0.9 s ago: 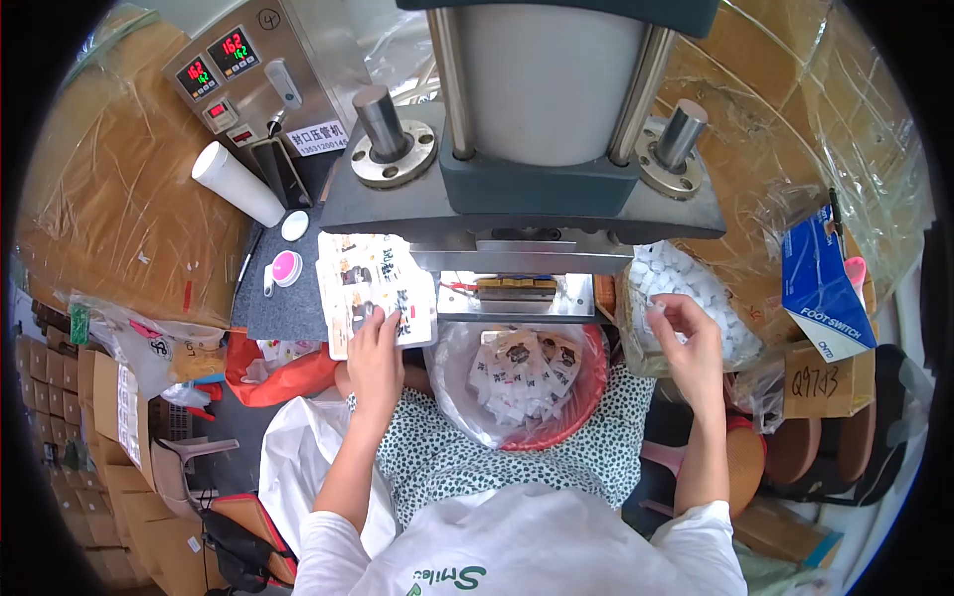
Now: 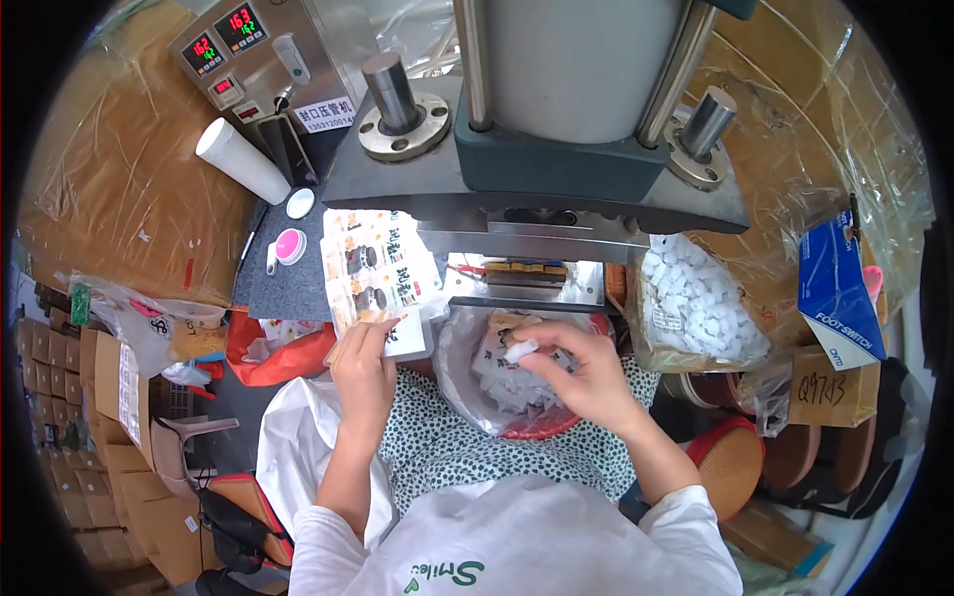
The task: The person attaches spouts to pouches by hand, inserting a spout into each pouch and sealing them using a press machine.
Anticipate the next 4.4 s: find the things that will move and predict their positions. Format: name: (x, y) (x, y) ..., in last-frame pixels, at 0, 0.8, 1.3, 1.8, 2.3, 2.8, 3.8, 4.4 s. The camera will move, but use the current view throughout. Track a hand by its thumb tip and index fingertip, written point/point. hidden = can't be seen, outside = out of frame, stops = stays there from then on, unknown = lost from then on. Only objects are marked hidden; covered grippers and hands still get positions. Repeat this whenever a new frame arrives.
printed white pouch: (382, 316) (516, 352) (523, 330) (523, 330) hidden hidden hidden hidden
printed white pouch: hidden (387, 302) (387, 302) (401, 339) (481, 373) (529, 347) (523, 328) hidden
printed white pouch: hidden hidden hidden (380, 265) (380, 265) (380, 265) (380, 265) (458, 341)
white plastic spout: (520, 352) (526, 277) hidden hidden hidden hidden hidden hidden
white plastic spout: hidden hidden hidden hidden (532, 352) (563, 314) hidden hidden
left hand: (380, 352)/(390, 322) (518, 334)/(518, 344) (446, 308)/(416, 282) (418, 354)/(424, 337) (467, 385)/(478, 363) (521, 357)/(510, 357) (431, 317)/(410, 279) (446, 366)/(460, 342)
right hand: (522, 363)/(518, 337) (580, 320)/(585, 298) (650, 321)/(656, 305) (656, 309)/(663, 295) (525, 360)/(532, 344) (568, 323)/(566, 310) (658, 308)/(657, 295) (524, 341)/(517, 324)

